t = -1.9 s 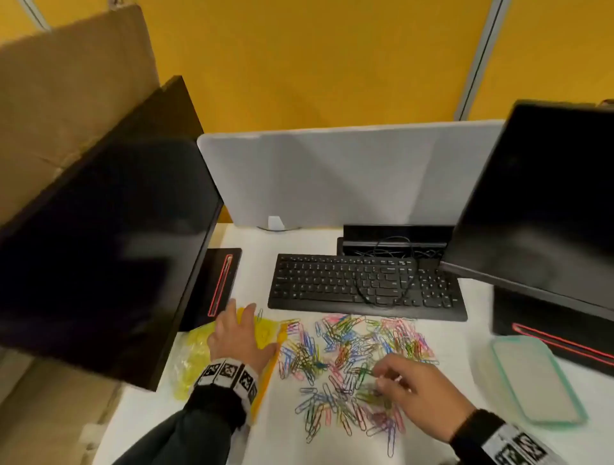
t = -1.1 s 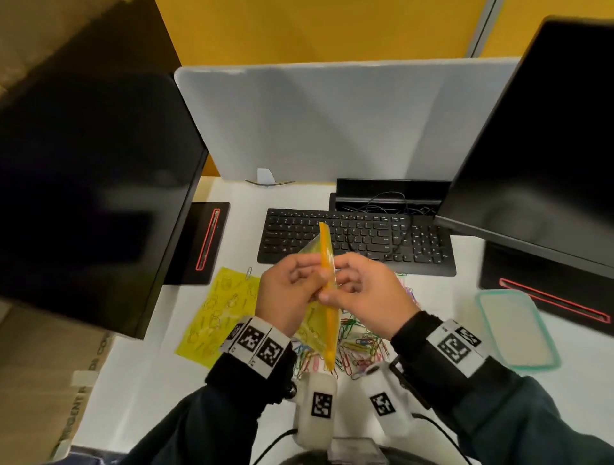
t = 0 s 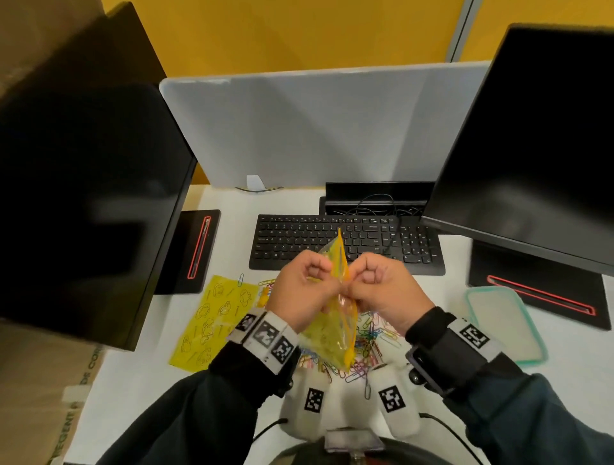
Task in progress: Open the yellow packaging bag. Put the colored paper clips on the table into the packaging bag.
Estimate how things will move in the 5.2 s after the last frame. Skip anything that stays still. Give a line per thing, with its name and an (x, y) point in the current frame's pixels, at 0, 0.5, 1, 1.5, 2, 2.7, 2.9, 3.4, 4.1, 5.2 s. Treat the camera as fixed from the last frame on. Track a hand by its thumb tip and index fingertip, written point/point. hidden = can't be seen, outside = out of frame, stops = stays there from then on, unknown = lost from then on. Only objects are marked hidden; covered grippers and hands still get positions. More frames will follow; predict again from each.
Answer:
yellow zip bag: (332, 312) (336, 276) (330, 286) (315, 304) (338, 286) (311, 283) (314, 287) (328, 295) (306, 281) (296, 287)
pile of colored paper clips: (363, 343) (363, 343) (363, 343) (363, 343) (363, 343) (363, 343) (363, 343) (363, 343) (363, 343) (332, 336)
left hand: (342, 279)/(332, 271) (319, 288)/(334, 284) (323, 283)/(317, 283) (307, 298)/(315, 295) (329, 296)/(334, 296) (293, 297)/(298, 294) (299, 300)/(302, 299) (315, 298)/(320, 299) (289, 293)/(293, 291) (278, 297)/(283, 296)
right hand: (340, 288)/(346, 281) (383, 274)/(387, 271) (371, 333)/(378, 277) (390, 306)/(378, 301) (359, 262)/(355, 256) (373, 305)/(365, 283) (377, 308)/(371, 299) (365, 280)/(358, 277) (377, 312)/(369, 280) (356, 325)/(330, 294)

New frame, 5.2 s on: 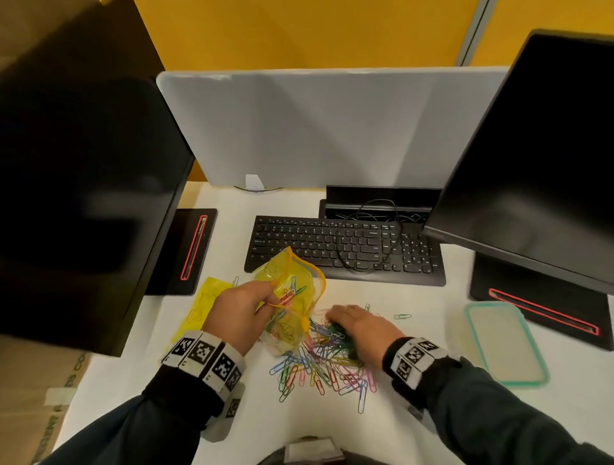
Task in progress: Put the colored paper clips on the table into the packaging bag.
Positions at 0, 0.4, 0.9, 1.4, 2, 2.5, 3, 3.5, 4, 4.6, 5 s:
yellow zip bag: (291, 297) (304, 298) (305, 322) (288, 326) (295, 298) (282, 308) (288, 306) (295, 303) (278, 291) (280, 299) (291, 302)
pile of colored paper clips: (326, 355) (346, 350) (338, 358) (331, 353) (322, 356) (316, 344) (312, 349) (312, 349) (313, 338) (319, 322) (310, 332)
left hand: (271, 306)/(277, 305) (285, 311)/(292, 308) (284, 334)/(291, 334) (270, 334)/(275, 332) (276, 307)/(282, 306) (263, 316)/(269, 316) (271, 312)/(276, 313) (276, 309)/(283, 311) (259, 297)/(265, 298) (259, 305)/(266, 308) (269, 305)/(280, 307)
right hand: (352, 335)/(327, 303) (369, 384)/(370, 305) (368, 330)/(358, 322) (366, 324)/(362, 322) (330, 301)/(339, 269) (353, 359)/(355, 323) (352, 329)/(350, 329) (327, 289)/(323, 264) (315, 372)/(337, 315) (352, 340)/(346, 330) (333, 298)/(322, 291)

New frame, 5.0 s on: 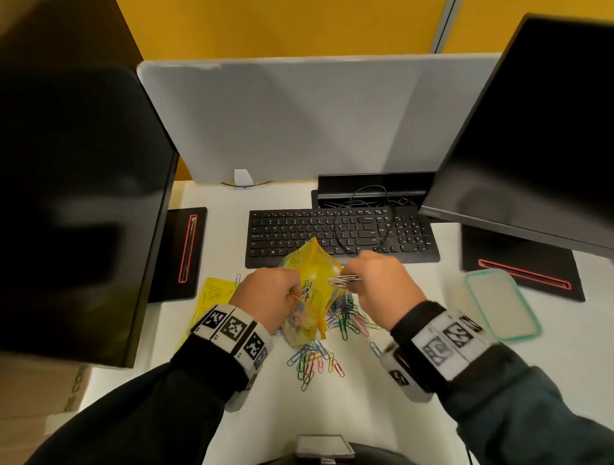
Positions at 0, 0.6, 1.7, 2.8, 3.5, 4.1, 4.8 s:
yellow zip bag: (311, 289) (303, 283) (305, 283) (289, 290) (293, 289) (302, 301) (292, 283)
pile of colored paper clips: (338, 326) (338, 326) (338, 326) (315, 322) (322, 320) (322, 320) (312, 323)
left hand: (289, 294)/(300, 295) (282, 289)/(292, 291) (286, 286)/(294, 289) (269, 299)/(274, 300) (273, 292)/(281, 293) (287, 287)/(293, 287) (272, 285)/(279, 287)
right hand: (353, 279)/(340, 275) (342, 372)/(372, 299) (366, 310)/(359, 312) (319, 345)/(325, 285) (342, 312)/(331, 312) (303, 270)/(287, 267) (309, 348)/(320, 285)

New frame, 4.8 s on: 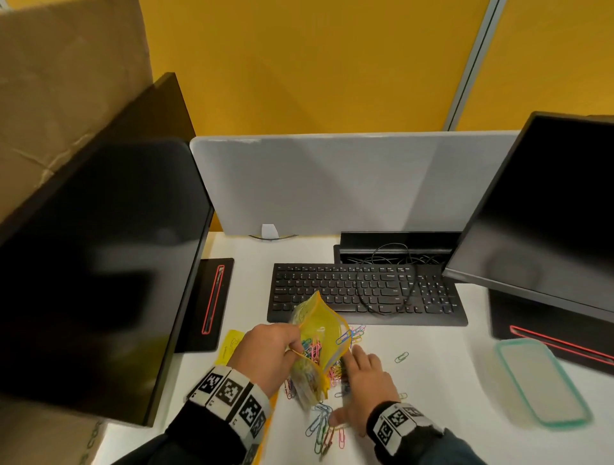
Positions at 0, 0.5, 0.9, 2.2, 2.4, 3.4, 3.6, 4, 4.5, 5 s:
yellow zip bag: (317, 345) (318, 349) (317, 350) (289, 365) (289, 368) (288, 350) (291, 350) (295, 350) (305, 341) (298, 338)
pile of colored paper clips: (334, 388) (338, 388) (338, 392) (338, 392) (322, 394) (329, 385) stops
left hand: (296, 346)/(303, 349) (296, 350)/(305, 352) (295, 348)/(305, 351) (270, 378)/(273, 384) (269, 381)/(274, 388) (268, 361)/(271, 362) (271, 361)/(274, 363) (274, 359)/(281, 362) (288, 348)/(293, 350) (279, 345)/(283, 345)
right hand: (330, 417)/(342, 345) (362, 380)/(348, 376) (358, 332)/(350, 330) (354, 377)/(346, 362) (337, 368)/(327, 334) (343, 361)/(335, 353) (348, 361)/(339, 354) (355, 339)/(352, 338) (320, 319)/(303, 300) (385, 398)/(382, 367)

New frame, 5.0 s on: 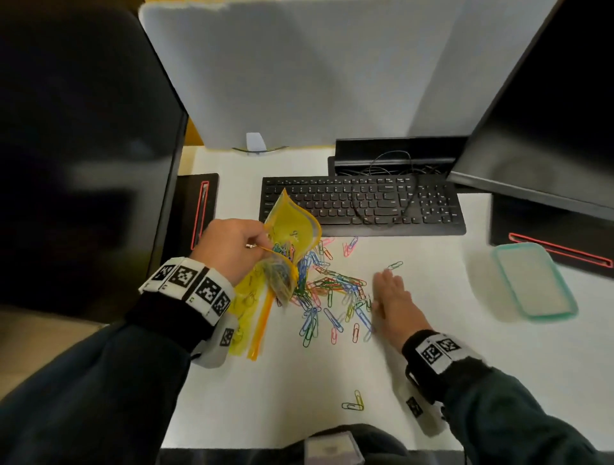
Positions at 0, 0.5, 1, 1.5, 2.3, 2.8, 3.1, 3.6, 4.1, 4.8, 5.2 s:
yellow zip bag: (288, 244) (268, 231) (245, 232) (263, 236) (288, 247) (291, 250) (299, 249) (291, 242) (294, 250) (301, 256) (285, 245)
pile of colored paper clips: (331, 292) (331, 292) (304, 300) (309, 289) (320, 291) stops
left hand: (268, 252)/(272, 251) (247, 239)/(249, 238) (230, 239)/(230, 237) (246, 245)/(246, 243) (267, 253)/(271, 253) (272, 254)/(278, 255) (287, 252)/(291, 252) (271, 250)/(276, 249) (273, 255)/(279, 255) (281, 256)/(289, 259) (263, 249)/(268, 251)
right hand: (377, 300)/(375, 274) (361, 284)/(347, 245) (310, 288)/(278, 249) (341, 274)/(323, 251) (358, 281)/(347, 274) (347, 235)/(340, 227) (310, 230)/(291, 218) (366, 304)/(368, 295) (346, 288)/(333, 264) (328, 223)/(322, 220) (348, 317)/(370, 280)

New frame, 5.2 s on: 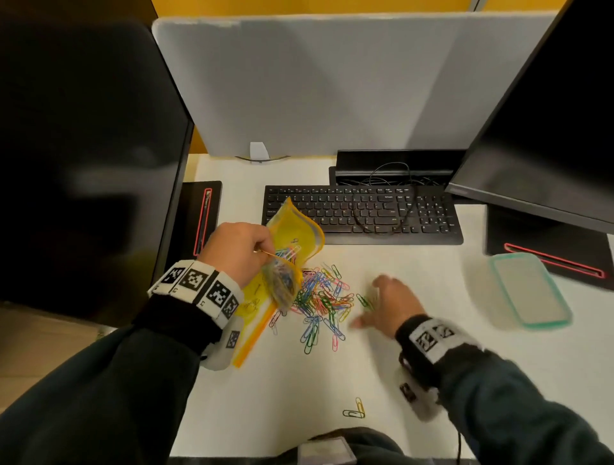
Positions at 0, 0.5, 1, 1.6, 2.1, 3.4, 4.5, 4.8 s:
yellow zip bag: (290, 252) (288, 254) (298, 261) (293, 244) (264, 241) (238, 233) (245, 239) (245, 228)
yellow zip bag: (253, 314) (253, 314) (253, 314) (253, 314) (253, 314) (253, 314) (220, 318) (203, 338)
pile of colored paper clips: (322, 299) (311, 299) (320, 300) (312, 295) (318, 288) (341, 277) stops
left hand: (268, 255)/(274, 257) (268, 261)/(272, 262) (280, 264)/(282, 266) (272, 249)/(278, 252) (244, 244)/(248, 248) (220, 233)/(226, 236) (227, 234)/(233, 236) (228, 232)/(232, 234)
right hand: (350, 324)/(371, 288) (331, 294)/(329, 280) (353, 266)/(347, 267) (324, 302)/(321, 306) (297, 345)/(310, 335) (268, 334)/(260, 298) (260, 372)/(249, 344) (254, 377)/(237, 363)

